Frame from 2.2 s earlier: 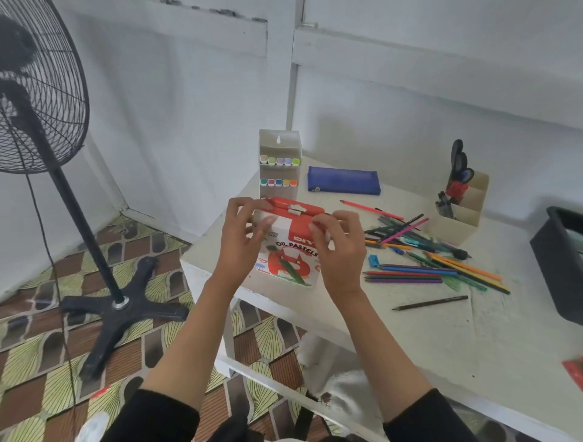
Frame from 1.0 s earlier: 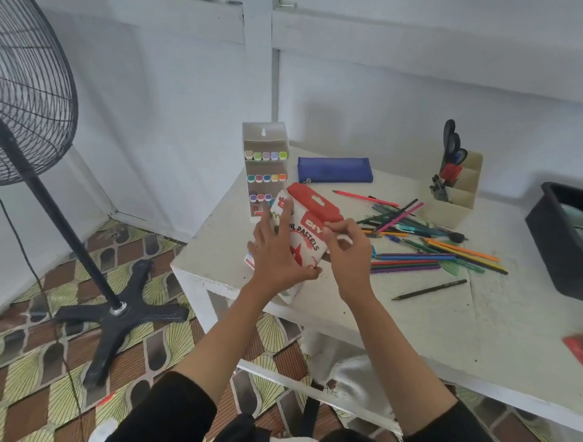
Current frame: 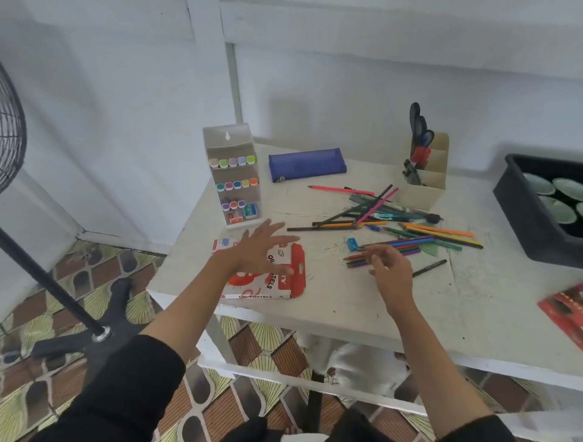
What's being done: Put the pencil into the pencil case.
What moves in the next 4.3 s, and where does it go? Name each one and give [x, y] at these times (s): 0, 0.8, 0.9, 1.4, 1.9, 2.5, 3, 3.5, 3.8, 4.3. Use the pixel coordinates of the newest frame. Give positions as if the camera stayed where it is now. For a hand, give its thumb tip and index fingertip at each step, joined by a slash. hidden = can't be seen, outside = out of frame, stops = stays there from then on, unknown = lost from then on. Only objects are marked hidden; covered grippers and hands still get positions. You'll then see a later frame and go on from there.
blue mesh pencil case: [307, 164] [307, 164] [307, 162] [312, 153] [376, 77] outside outside [554, 7] [517, 31] [428, 106]
left hand: [293, 269]/[298, 234] [285, 181]/[283, 161] [284, 180]/[279, 162] [293, 149]/[293, 145] [362, 48]/[368, 39] outside outside outside outside/[518, 32] [429, 94]/[431, 104]
right hand: [373, 257]/[364, 249] [347, 181]/[336, 174] [341, 176]/[331, 162] [346, 168]/[338, 169] [374, 65]/[379, 38] outside outside outside [547, 39]/[553, 47] [452, 110]/[459, 119]

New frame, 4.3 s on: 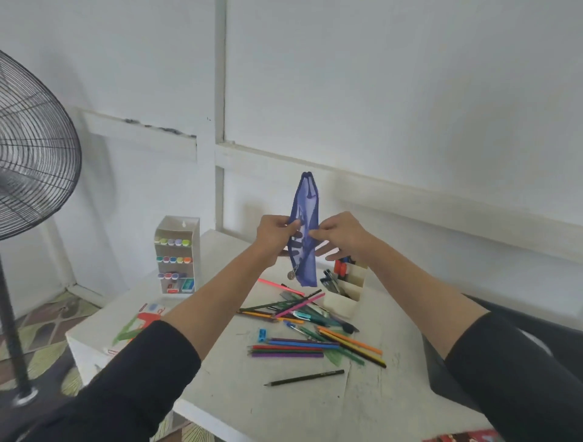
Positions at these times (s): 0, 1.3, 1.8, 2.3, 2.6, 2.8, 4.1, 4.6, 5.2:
blue mesh pencil case: [304, 229] [222, 304] [234, 301] [240, 306] [241, 307] [242, 309] [236, 314] [232, 315] [232, 320]
small blue sharpener: [262, 335] [258, 291] [227, 318] [231, 322] [230, 321] [232, 323] [223, 339] hidden hidden
blue drawing compass: [297, 328] [297, 328] [297, 328] [290, 327] [287, 284] [259, 274] hidden hidden hidden
dark green pen: hidden hidden hidden hidden hidden hidden [275, 278] [228, 316] [231, 340]
left hand: [299, 221]/[302, 227] [215, 283]/[211, 295] [223, 278]/[228, 285] [231, 285]/[233, 296] [234, 287]/[236, 296] [234, 289]/[232, 301] [229, 295]/[230, 305] [223, 296]/[222, 309] [221, 300]/[219, 313]
right hand: [310, 233]/[316, 241] [254, 293]/[259, 287] [289, 298]/[285, 299] [289, 326]/[291, 325] [285, 284]/[285, 280] [264, 272]/[257, 267] [284, 263]/[280, 259] [235, 304]/[227, 307] [229, 321]/[234, 331]

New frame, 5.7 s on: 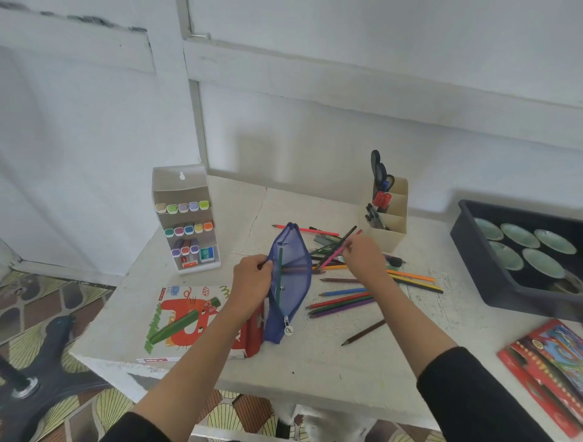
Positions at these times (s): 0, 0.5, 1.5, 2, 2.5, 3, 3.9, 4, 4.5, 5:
blue mesh pencil case: [288, 281] [298, 278] [301, 285] [308, 288] [309, 288] [306, 284] [311, 282] [310, 282] [306, 282] [305, 283]
dark green pen: [280, 273] [290, 269] [296, 283] [298, 284] [300, 285] [302, 285] [306, 272] [306, 272] [303, 275] hidden
turquoise and black pen: hidden hidden [302, 276] [308, 282] [310, 282] [311, 278] [314, 271] [313, 271] [311, 272] hidden
black-tipped brush: [387, 258] [387, 258] [387, 258] [387, 258] [387, 258] [388, 258] [308, 289] [307, 289] stops
pale purple pen: hidden hidden hidden [370, 251] [370, 251] [370, 251] [366, 250] [369, 251] [369, 242] [315, 270]
bunch of yellow, orange and dark pencils: [410, 280] [410, 280] [410, 280] [407, 286] [406, 295] [411, 295] stops
left hand: [266, 261]/[271, 276] [278, 258]/[281, 270] [281, 267]/[289, 275] [292, 269]/[298, 281] [296, 268]/[301, 279] [288, 265]/[297, 278] [293, 262]/[301, 274] [291, 262]/[300, 275] stops
right hand: [348, 246]/[345, 250] [344, 251]/[343, 248] [368, 261]/[355, 255] [396, 288]/[399, 276] [390, 292]/[395, 286] [397, 267]/[398, 255] [379, 244]/[371, 241] [389, 254]/[381, 248] [378, 247]/[379, 244] [316, 266]/[320, 281]

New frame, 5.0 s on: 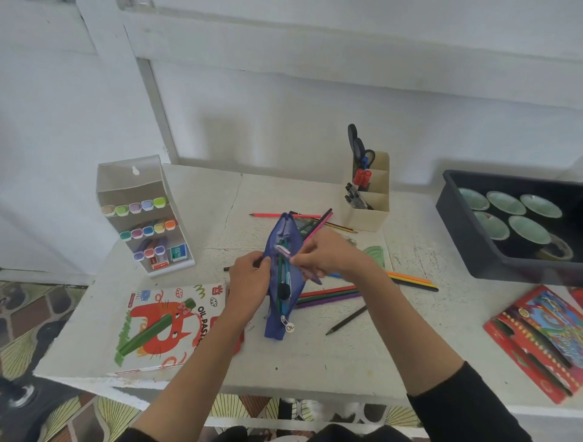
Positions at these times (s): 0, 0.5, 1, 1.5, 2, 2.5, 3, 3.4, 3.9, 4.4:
green transparent protractor: [373, 256] [372, 256] [379, 257] [380, 262] [379, 261] [378, 255] [300, 263] [280, 280] hidden hidden
green transparent ruler: [332, 238] [332, 238] [332, 238] [332, 238] [332, 238] [332, 238] [328, 237] [325, 236] [346, 240] [375, 248]
left hand: [266, 255]/[273, 269] [265, 255]/[275, 267] [263, 257]/[273, 266] [266, 257]/[275, 265] [264, 258]/[274, 266] [265, 258]/[274, 266] [271, 256]/[275, 252] [260, 256]/[264, 253] [261, 257]/[267, 257] [270, 257]/[275, 255]
right hand: [292, 258]/[298, 273] [372, 256]/[377, 246] [376, 255]/[390, 248] [381, 269]/[372, 250] [381, 272]/[387, 250] [382, 250]/[390, 243] [305, 253]/[303, 243] [342, 241]/[342, 236] [372, 248]/[368, 243] [397, 234]/[395, 228]

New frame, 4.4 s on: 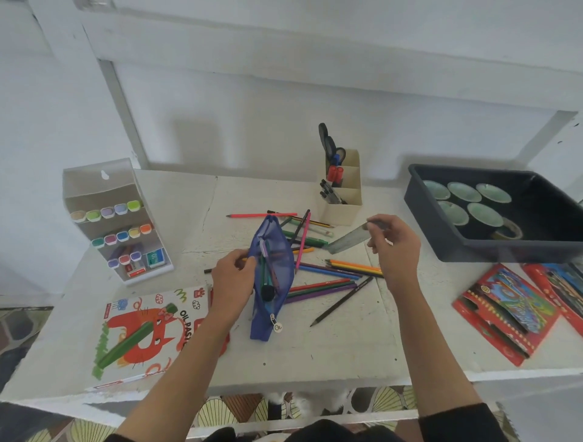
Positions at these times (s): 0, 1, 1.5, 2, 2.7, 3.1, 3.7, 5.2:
blue mesh pencil case: [271, 276] [263, 278] [257, 278] [260, 276] [265, 277] [265, 279] [265, 279] [262, 283]
green transparent ruler: [351, 239] [262, 267] [258, 266] [261, 266] [262, 268] hidden hidden hidden
yellow and black striped pencil: [305, 221] [305, 221] [293, 217] [311, 225] [324, 239] [276, 269] [254, 271] hidden
white and green pen: [305, 241] [305, 241] [305, 241] [305, 241] [305, 241] [307, 241] [309, 242] [246, 278]
left hand: [251, 255]/[255, 253] [232, 257]/[241, 259] [226, 256]/[233, 265] [232, 253]/[240, 255] [240, 254]/[242, 249] [242, 255]/[244, 250] [236, 256]/[238, 252] [233, 260]/[236, 256]
right hand: [370, 224]/[368, 219] [329, 235]/[318, 230] [324, 227]/[317, 225] [331, 229]/[334, 229] [334, 251]/[333, 250] [281, 275]/[275, 267] [333, 242]/[334, 241] [269, 262]/[247, 259]

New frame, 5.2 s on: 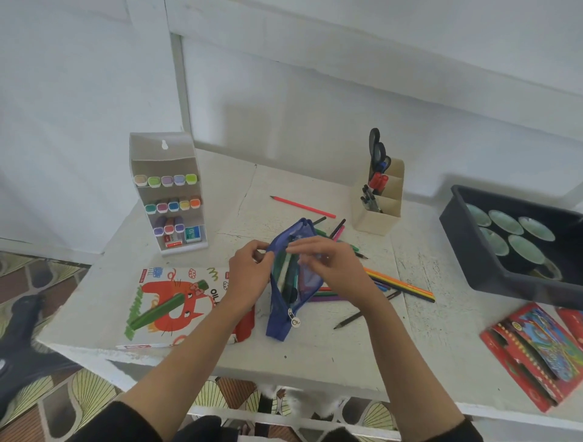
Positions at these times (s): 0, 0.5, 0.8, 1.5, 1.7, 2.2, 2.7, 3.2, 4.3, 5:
blue mesh pencil case: [293, 277] [295, 278] [294, 278] [299, 280] [299, 280] [296, 281] [292, 279] [294, 275] [307, 263] [319, 203]
green pen: [337, 242] [337, 242] [331, 240] [396, 236] [390, 228] [319, 276] [305, 269] [318, 269] hidden hidden
left hand: [269, 249]/[271, 246] [267, 250]/[269, 248] [265, 251]/[266, 248] [276, 250]/[278, 247] [276, 249]/[278, 247] [274, 247]/[275, 245] [266, 254]/[266, 249] [265, 326]/[269, 287] [240, 273]/[248, 257] [280, 197]/[287, 201]
right hand: [307, 257]/[288, 251] [358, 245]/[352, 239] [350, 245]/[350, 245] [410, 225]/[409, 220] [404, 214]/[401, 208] [313, 266]/[298, 263] [299, 326]/[293, 301] [285, 307]/[281, 306] [370, 221]/[374, 216] [388, 228]/[386, 218]

